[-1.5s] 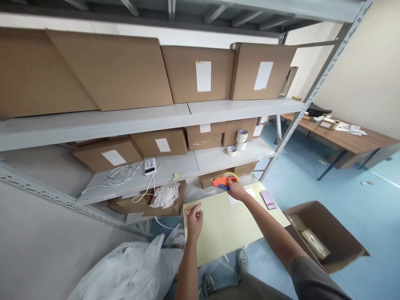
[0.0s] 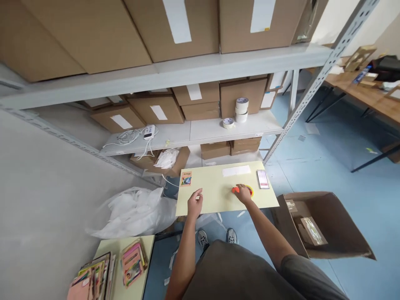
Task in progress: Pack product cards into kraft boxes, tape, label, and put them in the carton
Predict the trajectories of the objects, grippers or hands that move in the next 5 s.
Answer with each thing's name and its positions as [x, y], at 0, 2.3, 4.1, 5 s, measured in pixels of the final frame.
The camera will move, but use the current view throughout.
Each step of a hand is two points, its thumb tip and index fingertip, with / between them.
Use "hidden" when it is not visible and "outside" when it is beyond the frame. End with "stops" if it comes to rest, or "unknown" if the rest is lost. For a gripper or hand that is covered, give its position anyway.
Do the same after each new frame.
white foam wrapping sheet: hidden hidden [179, 177] [208, 186]
left hand: [201, 195]/[203, 190] [108, 238]/[106, 235] unknown
right hand: [236, 191]/[235, 187] [126, 220]/[124, 217] [187, 178]/[191, 175] [231, 180]/[231, 181]

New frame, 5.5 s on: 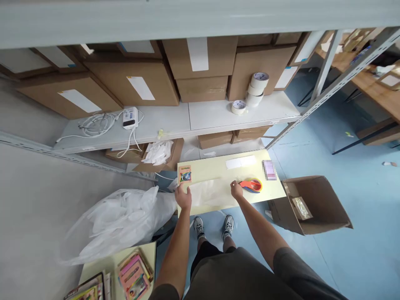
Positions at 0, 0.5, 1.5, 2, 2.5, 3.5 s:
white foam wrapping sheet: [209, 193] [217, 190] [217, 188] [217, 188] [217, 188] [221, 186]
orange product card: [185, 173] [185, 173] [185, 173] [178, 181] [203, 190] [214, 183]
left hand: [189, 188]/[186, 184] [213, 198]/[209, 189] [188, 186]/[186, 178] [175, 185]/[177, 183] [198, 196]/[196, 193] [219, 197]/[219, 190]
right hand: [231, 184]/[230, 185] [232, 196]/[230, 189] [194, 184]/[195, 176] [183, 184]/[185, 178] unknown

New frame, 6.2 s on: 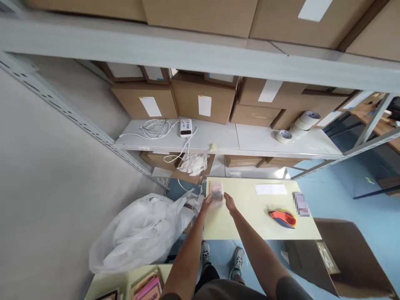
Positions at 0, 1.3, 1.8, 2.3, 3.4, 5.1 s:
kraft box with white labels: hidden hidden hidden hidden [250, 281] [254, 213]
left hand: [214, 199]/[213, 194] outside outside unknown
right hand: [223, 192]/[221, 193] outside outside unknown

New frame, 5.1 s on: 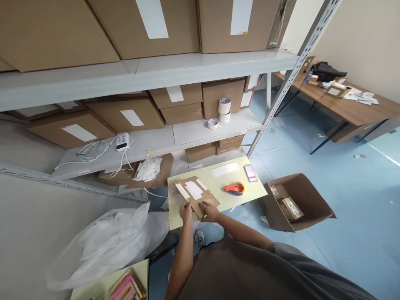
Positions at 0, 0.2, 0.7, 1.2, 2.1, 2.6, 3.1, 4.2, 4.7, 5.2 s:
kraft box with white labels: [196, 195] [197, 194] [202, 190] [200, 188] [199, 189] [199, 191] [196, 195] [196, 197] [206, 192] [211, 191]
left hand: [191, 201]/[189, 201] [197, 192]/[194, 191] [190, 185]/[184, 177] [186, 190]/[184, 182] unknown
right hand: [202, 223]/[197, 203] [210, 207]/[205, 195] [223, 193]/[217, 189] [214, 190]/[212, 179] [213, 187]/[213, 184] [212, 188]/[215, 181] [210, 193]/[214, 186] [212, 194]/[215, 189] [223, 189]/[222, 181] [234, 196]/[232, 189]

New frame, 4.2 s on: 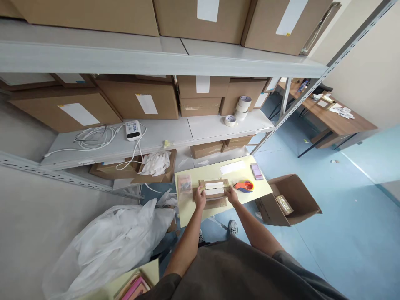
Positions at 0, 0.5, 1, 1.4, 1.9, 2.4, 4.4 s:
orange and blue tape dispenser: [244, 187] [244, 187] [242, 184] [245, 182] [226, 189] [227, 188] [228, 184]
kraft box with white labels: [214, 192] [219, 188] [221, 188] [222, 188] [222, 191] [227, 194] [224, 192]
left hand: [203, 190]/[203, 186] [209, 183]/[202, 181] [213, 183]/[205, 181] [213, 184]/[205, 181] [213, 184]/[207, 180] [221, 182]/[220, 182] [215, 182]/[212, 181]
right hand: [226, 190]/[227, 185] [237, 185]/[235, 177] [245, 192]/[242, 185] [246, 186]/[246, 184] [232, 192]/[229, 187] [231, 193]/[228, 187] [228, 186]/[231, 184]

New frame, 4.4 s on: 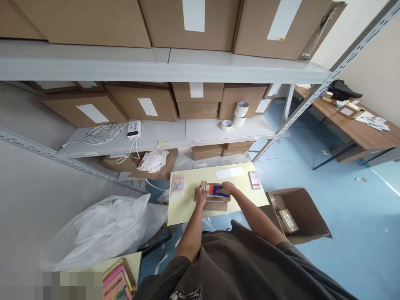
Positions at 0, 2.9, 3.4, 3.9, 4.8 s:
orange and blue tape dispenser: [218, 190] [249, 197] stops
kraft box with white labels: [214, 197] [211, 186] [212, 189] stops

